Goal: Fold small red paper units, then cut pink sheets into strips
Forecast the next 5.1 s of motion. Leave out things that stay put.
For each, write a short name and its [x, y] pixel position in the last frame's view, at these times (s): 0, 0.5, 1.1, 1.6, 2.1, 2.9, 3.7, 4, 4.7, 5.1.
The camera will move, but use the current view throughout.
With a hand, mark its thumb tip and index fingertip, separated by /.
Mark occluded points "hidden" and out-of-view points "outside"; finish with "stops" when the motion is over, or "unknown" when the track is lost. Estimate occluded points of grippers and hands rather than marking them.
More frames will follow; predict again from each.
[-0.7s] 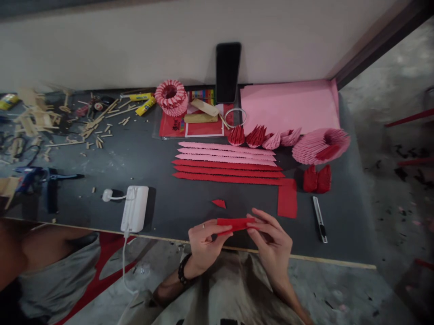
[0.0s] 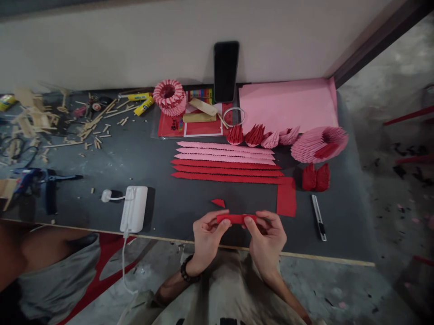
small red paper piece: [235, 219] [234, 218] [226, 216] [231, 223] [230, 226] [230, 218] [235, 219] [237, 217] [235, 214] [231, 225]
left hand: [230, 219]/[228, 212] [224, 215]/[226, 217] [214, 215]/[216, 216] [223, 223]/[227, 223] [225, 225]/[231, 230] [226, 215]/[222, 215] [232, 217]/[229, 224] [238, 222]/[234, 229] [231, 220]/[231, 223] [225, 227]/[232, 223]
right hand: [246, 219]/[257, 216] [246, 216]/[254, 212] [258, 213]/[271, 201] [232, 225]/[231, 227] [230, 225]/[229, 227] [229, 223]/[228, 225] [243, 221]/[242, 211] [241, 223]/[241, 223] [235, 216]/[238, 211] [236, 223]/[235, 217]

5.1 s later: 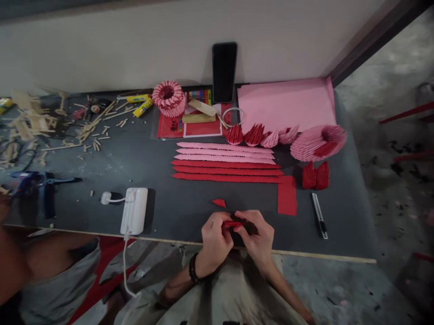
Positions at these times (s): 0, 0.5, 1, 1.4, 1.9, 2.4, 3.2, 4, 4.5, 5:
small red paper piece: [233, 224] [237, 240] [234, 220] [231, 219] [227, 219] [229, 222] [230, 220] [226, 217] [224, 217] [229, 217]
left hand: [226, 227]/[234, 222] [231, 227]/[239, 224] [233, 222]/[229, 223] [228, 219]/[228, 220] [230, 216]/[231, 217] [231, 216]/[232, 220] [233, 219]/[234, 218] [228, 213]/[230, 218] [233, 219]/[228, 222] [228, 214]/[232, 216]
right hand: [237, 222]/[237, 216] [246, 238]/[240, 239] [241, 222]/[239, 223] [238, 219]/[239, 217] [236, 222]/[235, 221] [241, 228]/[233, 222] [237, 220]/[236, 222] [237, 224]/[229, 223] [234, 223]/[232, 221] [234, 222]/[234, 225]

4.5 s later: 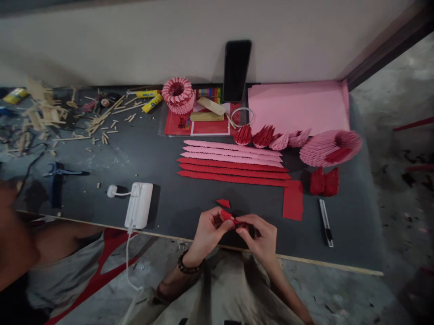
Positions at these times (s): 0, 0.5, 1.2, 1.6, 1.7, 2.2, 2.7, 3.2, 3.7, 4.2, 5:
small red paper piece: [229, 218] [233, 218] [233, 222] [236, 224] [236, 222] [233, 219] [236, 218] [236, 224] [234, 228] [236, 223] [241, 223]
left hand: [237, 220]/[232, 223] [233, 215]/[236, 218] [236, 220]/[234, 222] [234, 220]/[236, 224] [235, 221]/[237, 222] [234, 220]/[235, 221] [237, 219]/[236, 221] [237, 225]/[237, 223] [238, 223]/[241, 226] [234, 223]/[239, 220] [238, 228]/[238, 227]
right hand: [238, 224]/[236, 222] [238, 223]/[238, 226] [241, 232]/[234, 228] [240, 227]/[237, 225] [241, 224]/[238, 225] [238, 219]/[236, 219] [240, 220]/[239, 218] [245, 230]/[237, 228] [241, 237]/[237, 238] [241, 226]/[238, 226] [244, 224]/[241, 215]

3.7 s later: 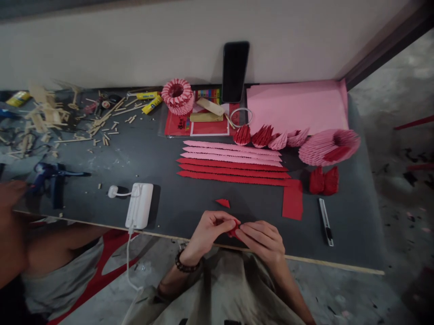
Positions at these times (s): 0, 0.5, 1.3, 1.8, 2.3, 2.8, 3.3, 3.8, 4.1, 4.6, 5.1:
folded red paper triangle: [224, 203] [224, 203] [224, 203] [224, 203] [224, 203] [224, 203] [224, 204] [232, 225] [232, 226] [234, 228] [236, 231]
small red paper piece: [234, 227] [236, 222] [240, 223] [243, 227] [241, 226] [242, 228] [254, 215] [237, 225] [238, 226] [239, 228] [240, 231]
left hand: [238, 222]/[240, 225] [234, 223]/[238, 220] [238, 227]/[237, 227] [236, 228]/[240, 230] [240, 228]/[234, 224] [240, 228]/[243, 231] [222, 204]/[226, 200] [231, 222]/[235, 223] [232, 224]/[236, 225] [234, 226]/[237, 226] [233, 229]/[238, 228]
right hand: [241, 237]/[236, 237] [240, 225]/[238, 225] [244, 224]/[241, 215] [247, 228]/[244, 226] [248, 226]/[246, 226] [244, 227]/[243, 227] [254, 216]/[250, 213] [242, 225]/[238, 225] [243, 225]/[239, 227] [248, 226]/[241, 230] [249, 231]/[239, 230]

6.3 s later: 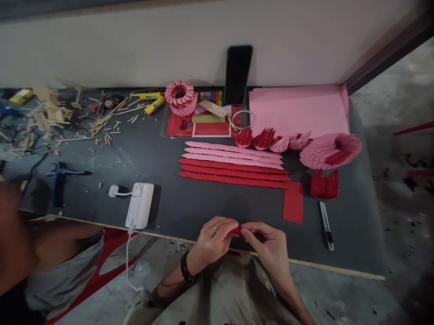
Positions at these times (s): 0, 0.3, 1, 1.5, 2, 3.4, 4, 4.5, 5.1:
folded red paper triangle: [235, 231] [235, 228] [225, 206] [220, 204] stops
small red paper piece: [239, 230] [238, 227] [227, 205] [224, 202] stops
small red paper piece: [293, 202] [293, 202] [293, 201] [251, 227] [236, 230] [237, 219] [237, 218] [239, 215] [234, 213]
left hand: [231, 229]/[240, 225] [231, 228]/[240, 224] [221, 211]/[225, 199] [230, 225]/[233, 210] [232, 232]/[235, 230] [229, 218]/[228, 225] [231, 217]/[230, 226] [232, 217]/[233, 219] [227, 215]/[228, 222]
right hand: [242, 228]/[241, 228] [240, 229]/[239, 228] [291, 215]/[297, 205] [265, 234]/[259, 226] [252, 235]/[248, 234] [247, 220]/[250, 216] [251, 217]/[251, 215] [241, 221]/[253, 204] [273, 214]/[283, 206]

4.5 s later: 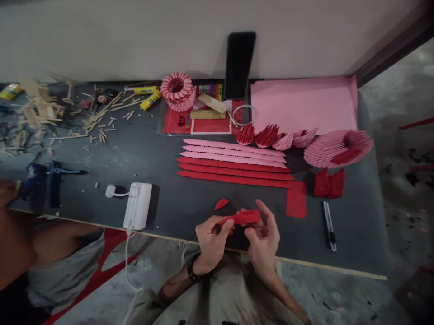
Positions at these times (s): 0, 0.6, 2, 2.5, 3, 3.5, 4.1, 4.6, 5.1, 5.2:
small red paper piece: [239, 218] [235, 217] [236, 220] [235, 220] [239, 218] [241, 228] [238, 218] [236, 220] [235, 228] [238, 233]
left hand: [232, 219]/[233, 220] [227, 217]/[228, 224] [232, 218]/[230, 220] [231, 215]/[227, 211] [235, 219]/[233, 223] [239, 223]/[232, 231] [236, 222]/[232, 229] [228, 224]/[233, 223] [230, 222]/[239, 228] [235, 226]/[240, 226]
right hand: [241, 223]/[254, 204] [275, 215]/[285, 206] [234, 227]/[233, 229] [233, 225]/[232, 227] [235, 223]/[233, 226] [248, 230]/[243, 231] [242, 222]/[244, 220] [237, 222]/[237, 218] [241, 224]/[239, 228] [242, 227]/[239, 232]

